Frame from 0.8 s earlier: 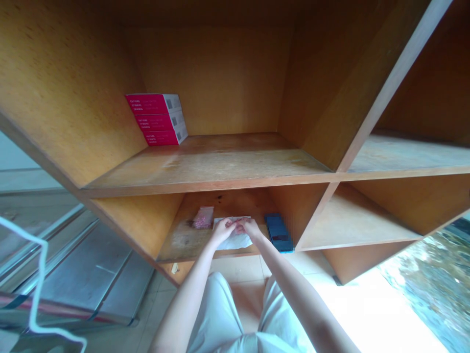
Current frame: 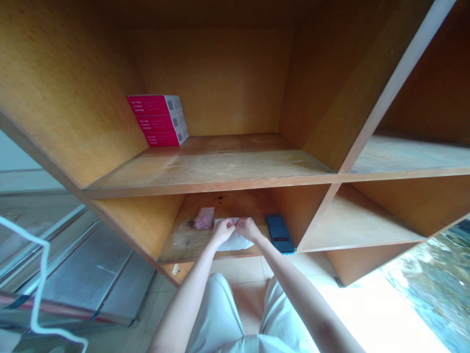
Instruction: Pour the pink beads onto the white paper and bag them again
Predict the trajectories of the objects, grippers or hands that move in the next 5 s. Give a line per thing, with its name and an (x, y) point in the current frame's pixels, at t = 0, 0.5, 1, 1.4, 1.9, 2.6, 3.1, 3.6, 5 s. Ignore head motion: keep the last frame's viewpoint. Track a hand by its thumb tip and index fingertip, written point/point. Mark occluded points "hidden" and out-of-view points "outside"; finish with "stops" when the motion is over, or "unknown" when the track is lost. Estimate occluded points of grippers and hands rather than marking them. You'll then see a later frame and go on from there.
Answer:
small clear zip bag for pink beads: (235, 227) (233, 228) (234, 228) (235, 229) (231, 227) (235, 224) (230, 226) (230, 226) (225, 228)
left hand: (232, 228)/(234, 229) (231, 226)/(231, 229) (231, 224)/(230, 229) (233, 223)/(232, 230) (238, 245)/(240, 246) (228, 231)/(229, 229) (237, 236)/(235, 218) (237, 236)/(235, 219) (229, 237)/(230, 221)
right hand: (239, 228)/(237, 232) (236, 227)/(236, 230) (238, 225)/(235, 223) (237, 226)/(232, 231) (235, 223)/(235, 226) (235, 222)/(236, 225) (232, 228)/(230, 224) (231, 228)/(229, 226) (239, 214)/(231, 213)

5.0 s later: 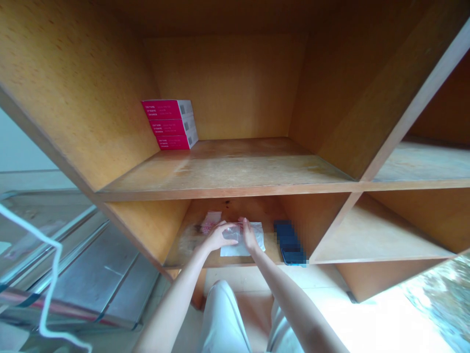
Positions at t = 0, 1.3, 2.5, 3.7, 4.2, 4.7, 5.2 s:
left hand: (236, 244)/(237, 227) (234, 242)/(234, 230) (234, 240)/(235, 229) (232, 238)/(235, 229) (232, 237)/(233, 229) (230, 238)/(233, 229) (227, 233)/(230, 223)

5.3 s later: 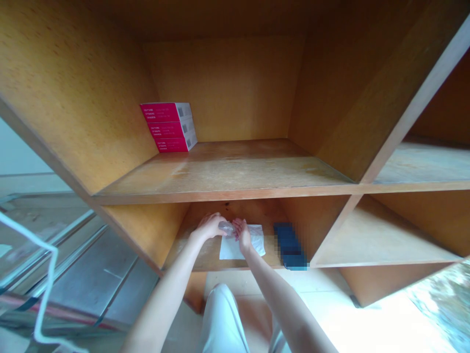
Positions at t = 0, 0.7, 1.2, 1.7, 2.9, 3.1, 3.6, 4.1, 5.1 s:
small clear zip bag for pink beads: (227, 228) (222, 239) (223, 240) (228, 236) (233, 239) (234, 238) (237, 241) stops
left hand: (226, 235)/(228, 224) (223, 248)/(222, 234) (223, 247)/(223, 234) (235, 242)/(226, 224) (230, 236)/(228, 242) (232, 236)/(230, 238) (234, 232)/(234, 233) (237, 233)/(237, 235) (239, 234)/(240, 236)
right hand: (244, 219)/(235, 219) (242, 222)/(232, 223) (239, 224)/(236, 222) (239, 237)/(236, 239) (245, 229)/(242, 237) (247, 227)/(244, 235) (243, 232)/(241, 235) (245, 232)/(243, 236) (243, 234)/(243, 238)

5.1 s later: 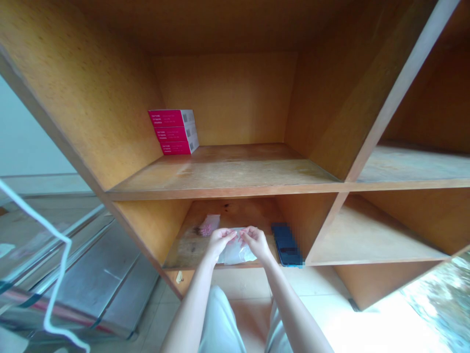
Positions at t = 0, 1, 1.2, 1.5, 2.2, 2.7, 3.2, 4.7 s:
small clear zip bag for pink beads: (236, 242) (234, 238) (233, 238) (232, 237) (232, 234) (238, 229) (254, 216) (256, 217)
left hand: (238, 232)/(239, 235) (231, 231)/(232, 232) (228, 229)/(229, 230) (228, 227)/(227, 227) (223, 224)/(223, 227) (227, 226)/(227, 226) (221, 235)/(222, 237) (213, 229)/(212, 224)
right hand: (241, 232)/(242, 237) (242, 235)/(239, 236) (239, 242)/(238, 242) (239, 242)/(241, 242) (244, 237)/(244, 236) (249, 236)/(246, 228) (258, 221)/(255, 220) (252, 234)/(247, 231)

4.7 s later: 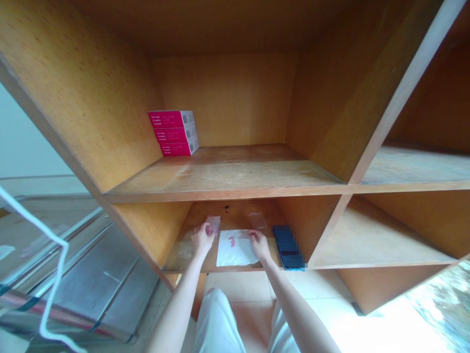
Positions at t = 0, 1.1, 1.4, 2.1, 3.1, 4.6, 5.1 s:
small clear zip bag for pink beads: (211, 227) (220, 219) (224, 230) (220, 237) stops
left hand: (213, 231)/(212, 226) (209, 218)/(207, 218) (213, 227)/(211, 228) (222, 235)/(222, 237) (224, 236)/(223, 240) (219, 236)/(221, 241) (218, 235)/(221, 235)
right hand: (253, 236)/(248, 233) (247, 225)/(245, 220) (237, 228)/(235, 228) (226, 237)/(223, 242) (227, 240)/(226, 245) (231, 235)/(227, 235) (225, 238)/(224, 241)

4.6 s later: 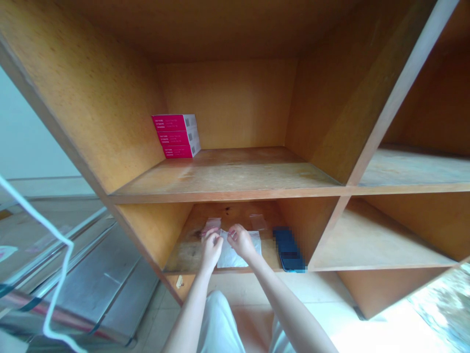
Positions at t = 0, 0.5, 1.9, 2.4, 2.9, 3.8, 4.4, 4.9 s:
small clear zip bag for pink beads: (223, 235) (223, 237) (221, 241) (222, 241) (223, 240) (220, 241) (215, 241) (215, 241)
left hand: (220, 238)/(222, 242) (219, 236)/(222, 236) (216, 237)/(214, 232) (227, 248)/(219, 230) (226, 251)/(213, 229) (223, 245)/(221, 233) (218, 246)/(215, 235) (218, 246)/(216, 235)
right hand: (232, 237)/(228, 236) (226, 239)/(225, 242) (229, 244)/(221, 241) (225, 245)/(226, 246) (227, 240)/(229, 244) (226, 238)/(225, 243) (243, 224)/(237, 224) (241, 225)/(233, 223)

